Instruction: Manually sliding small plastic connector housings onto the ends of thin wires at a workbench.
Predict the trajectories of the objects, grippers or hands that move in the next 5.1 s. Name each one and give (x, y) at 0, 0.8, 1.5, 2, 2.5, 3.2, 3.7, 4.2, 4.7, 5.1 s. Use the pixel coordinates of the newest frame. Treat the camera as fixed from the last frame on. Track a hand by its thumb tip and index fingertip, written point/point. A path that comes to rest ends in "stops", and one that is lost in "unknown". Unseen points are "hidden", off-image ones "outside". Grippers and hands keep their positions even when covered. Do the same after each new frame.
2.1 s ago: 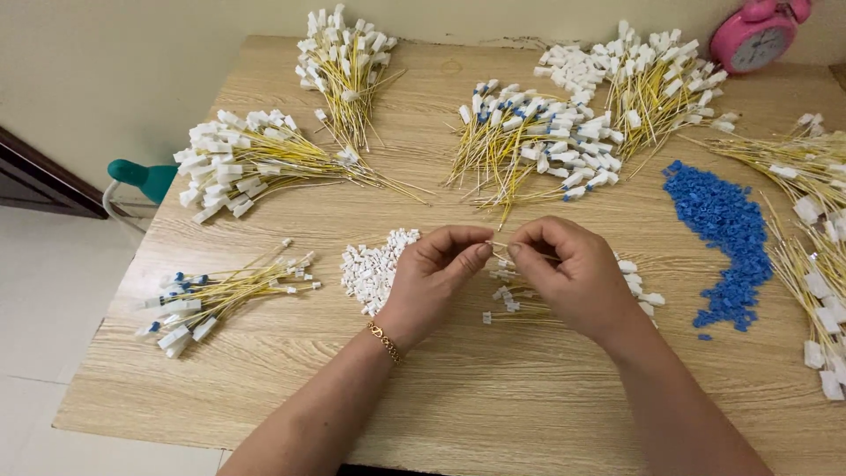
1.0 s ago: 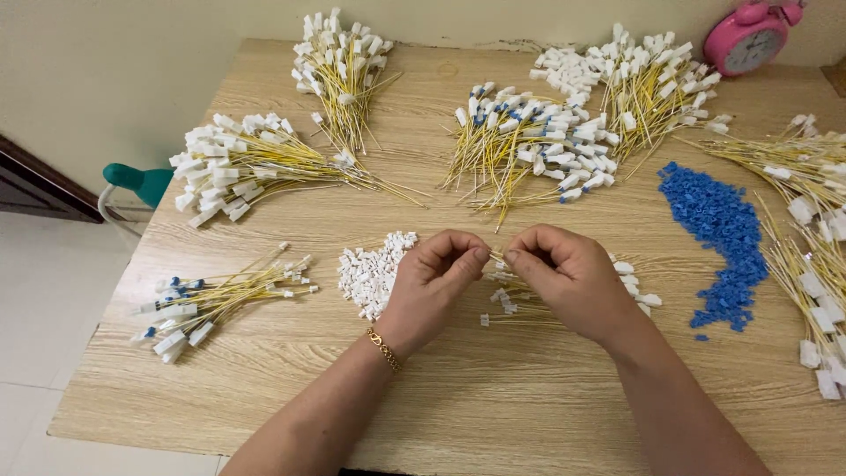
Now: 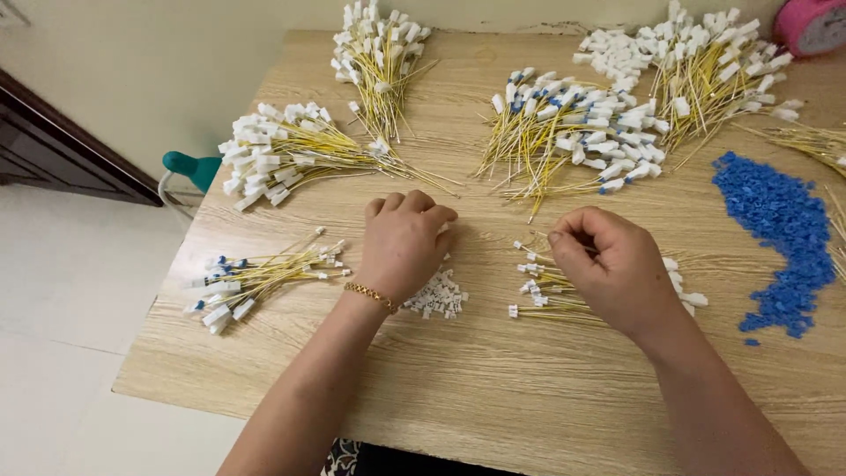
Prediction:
yellow wire pair with white and blue plug: (588, 249) (593, 253) (592, 253) (591, 255) (591, 256) (604, 333) stops
small white connector housing: hidden (528, 235) (532, 242) (541, 249) (542, 253) hidden hidden hidden hidden hidden
yellow wire pair with white and blue plug: hidden hidden hidden hidden hidden (626, 202) (607, 269) (591, 249) (594, 248) (603, 248)
left hand: (452, 232)/(449, 217) (522, 242)/(522, 232) (521, 246)/(529, 233) (527, 252)/(532, 240) (530, 252)/(537, 241) (549, 264)/(558, 250) (595, 278)/(597, 235) (542, 244)/(543, 242) (541, 247)/(544, 242) (536, 244)/(541, 233)
right hand: (558, 243)/(561, 246) (561, 247)/(563, 251) (560, 248)/(566, 254) (556, 252)/(564, 252) (557, 251)/(560, 255) (630, 208)/(638, 196) (623, 281)/(620, 258) (591, 244)/(590, 219) (563, 246)/(563, 243) (570, 244)/(571, 243)

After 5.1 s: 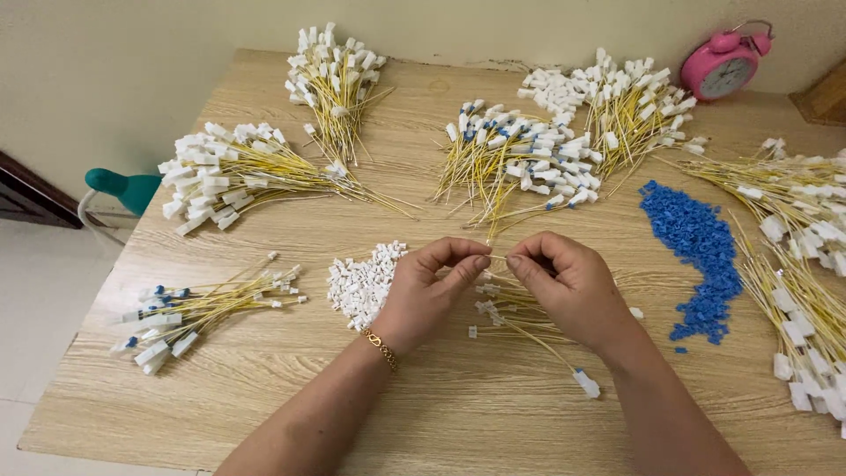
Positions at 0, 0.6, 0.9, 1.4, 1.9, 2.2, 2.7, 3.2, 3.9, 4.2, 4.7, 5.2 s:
yellow wire pair with white and blue plug: (542, 267) (539, 273) (536, 267) (538, 270) (538, 265) (533, 249) (541, 260) (538, 267) (528, 271) stops
small white connector housing: hidden hidden hidden hidden hidden hidden hidden (473, 249) (479, 258) (483, 258) stops
left hand: (482, 265)/(486, 254) (478, 264)/(481, 261) (478, 260)/(484, 258) (477, 257)/(486, 262) (481, 258)/(484, 262) (395, 218)/(398, 204) (404, 258)/(395, 255) (463, 246)/(476, 239) (464, 252)/(481, 252) (467, 252)/(482, 254) (468, 252)/(483, 254) (474, 254)/(488, 257)

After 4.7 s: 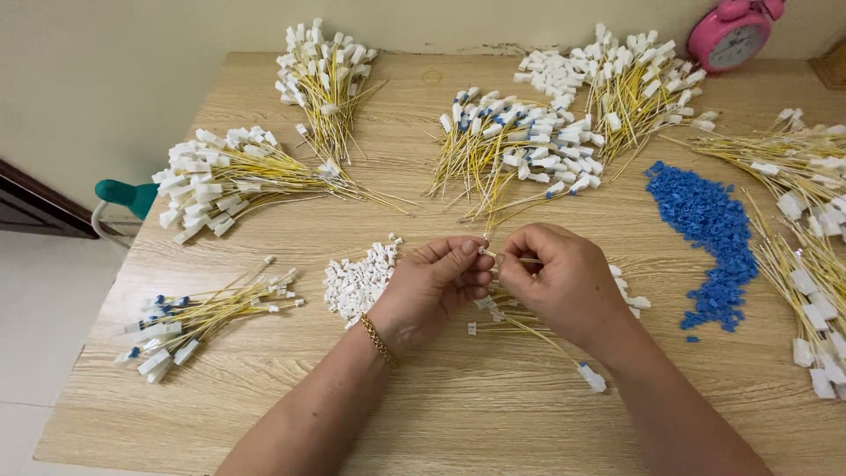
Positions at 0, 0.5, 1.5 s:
yellow wire pair with white and blue plug: (524, 201) (524, 201) (545, 194)
left hand: (467, 244)/(483, 245) (473, 246)/(489, 249) (489, 259)/(487, 232)
right hand: (503, 262)/(512, 260) (501, 258)/(507, 260) (564, 195)/(570, 189)

